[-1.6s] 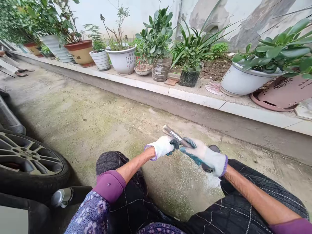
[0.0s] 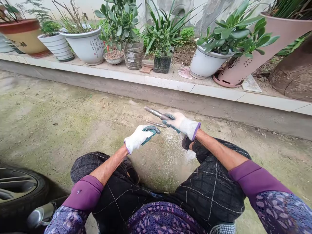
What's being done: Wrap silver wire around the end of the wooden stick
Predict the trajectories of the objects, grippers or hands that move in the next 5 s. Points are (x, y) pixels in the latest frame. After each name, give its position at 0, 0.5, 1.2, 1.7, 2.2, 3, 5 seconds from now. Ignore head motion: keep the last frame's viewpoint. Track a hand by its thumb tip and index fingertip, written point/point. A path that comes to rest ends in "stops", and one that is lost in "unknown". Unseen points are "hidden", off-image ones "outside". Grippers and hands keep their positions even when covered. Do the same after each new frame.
wooden stick with wire-wrapped end: (165, 118) (164, 143) (167, 117) (164, 121) (162, 118) (165, 115) (171, 120)
thin silver wire bundle: (156, 124) (158, 125) (164, 126) (158, 127) (160, 128) (159, 129) (140, 130)
left hand: (155, 134)/(159, 133) (155, 138)/(158, 139) (160, 126)/(161, 126) (157, 123)/(158, 118) (158, 121)/(156, 121) (159, 125)/(160, 124) (165, 124)/(165, 126)
right hand: (164, 123)/(163, 122) (168, 148)/(166, 148) (167, 122)/(167, 122) (159, 121)/(158, 126) (161, 118)/(160, 123) (161, 120)/(165, 121) (167, 124)/(166, 120)

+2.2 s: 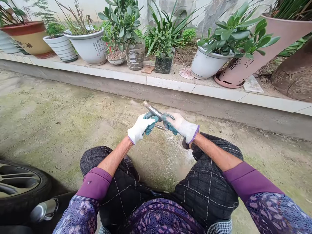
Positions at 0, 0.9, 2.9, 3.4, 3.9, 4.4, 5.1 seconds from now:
wooden stick with wire-wrapped end: (162, 117) (165, 115) (172, 120) (171, 118) (170, 116) (170, 114) (176, 133)
thin silver wire bundle: (160, 127) (159, 129) (141, 129) hidden hidden hidden hidden
left hand: (158, 120)/(156, 120) (159, 124)/(160, 124) (165, 124)/(165, 126) (165, 124)/(164, 125) (164, 122)/(162, 124) (162, 124)/(166, 124) (162, 135)/(161, 134)
right hand: (161, 117)/(160, 122) (162, 120)/(165, 120) (167, 123)/(166, 120) unknown

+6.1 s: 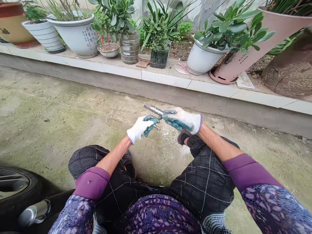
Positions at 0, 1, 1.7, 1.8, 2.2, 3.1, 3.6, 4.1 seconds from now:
wooden stick with wire-wrapped end: (165, 116) (169, 119) (169, 130) (169, 129) (160, 126) (146, 125) (140, 112) (145, 113)
thin silver wire bundle: (156, 127) hidden (136, 123) (136, 123) hidden hidden (153, 125) (155, 126)
left hand: (155, 123)/(156, 123) (160, 125)/(162, 127) (160, 129)/(156, 131) (160, 127)/(156, 129) (157, 122)/(156, 123) (154, 117)/(152, 116) (150, 108)/(150, 109) (151, 119)/(150, 117)
right hand: (161, 118)/(162, 121) (166, 123)/(168, 122) (170, 136)/(168, 128) (170, 131)/(167, 128) (154, 122)/(156, 125) (154, 121)/(149, 116) (150, 122)/(150, 121) (156, 125)/(155, 129)

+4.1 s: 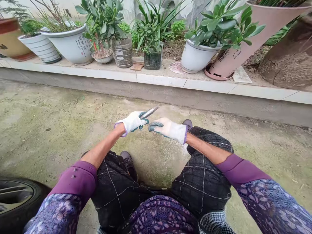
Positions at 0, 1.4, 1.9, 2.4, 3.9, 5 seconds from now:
wooden stick with wire-wrapped end: (141, 117) (145, 131) (144, 112) hidden (142, 122) (138, 130)
thin silver wire bundle: (152, 130) (149, 122) (152, 129) (153, 132) hidden hidden
left hand: (147, 123)/(146, 121) (145, 134)/(147, 136) (151, 120)/(150, 117) unknown
right hand: (152, 129)/(151, 133) (158, 126)/(157, 127) (150, 114)/(157, 112) (148, 112)/(156, 114) unknown

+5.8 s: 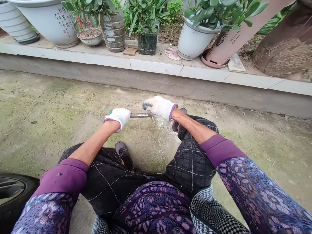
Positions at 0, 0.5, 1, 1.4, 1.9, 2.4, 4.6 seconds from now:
wooden stick with wire-wrapped end: (132, 116) (127, 94) (144, 112) (131, 88) (135, 89) (136, 90) (131, 104)
thin silver wire bundle: (153, 118) (155, 118) (158, 117) (158, 116) (151, 117) (146, 116) (151, 115)
left hand: (128, 118)/(128, 119) (133, 102)/(131, 103) (144, 118)/(143, 119) (142, 99)/(142, 98) (144, 100)/(142, 101) (144, 100)/(141, 103) (132, 114)/(135, 113)

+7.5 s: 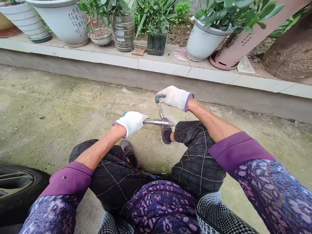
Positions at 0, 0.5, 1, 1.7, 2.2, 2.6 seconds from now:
wooden stick with wire-wrapped end: (148, 121) (131, 98) (146, 117) (146, 107) (145, 101) (148, 99)
thin silver wire bundle: (160, 110) (160, 114) (161, 117) (157, 116) (155, 115) (160, 114)
left hand: (142, 121)/(143, 121) (130, 104)/(131, 104) (142, 124)/(146, 123) unknown
right hand: (160, 101)/(159, 104) (147, 113)/(148, 116) (153, 110)/(153, 111) unknown

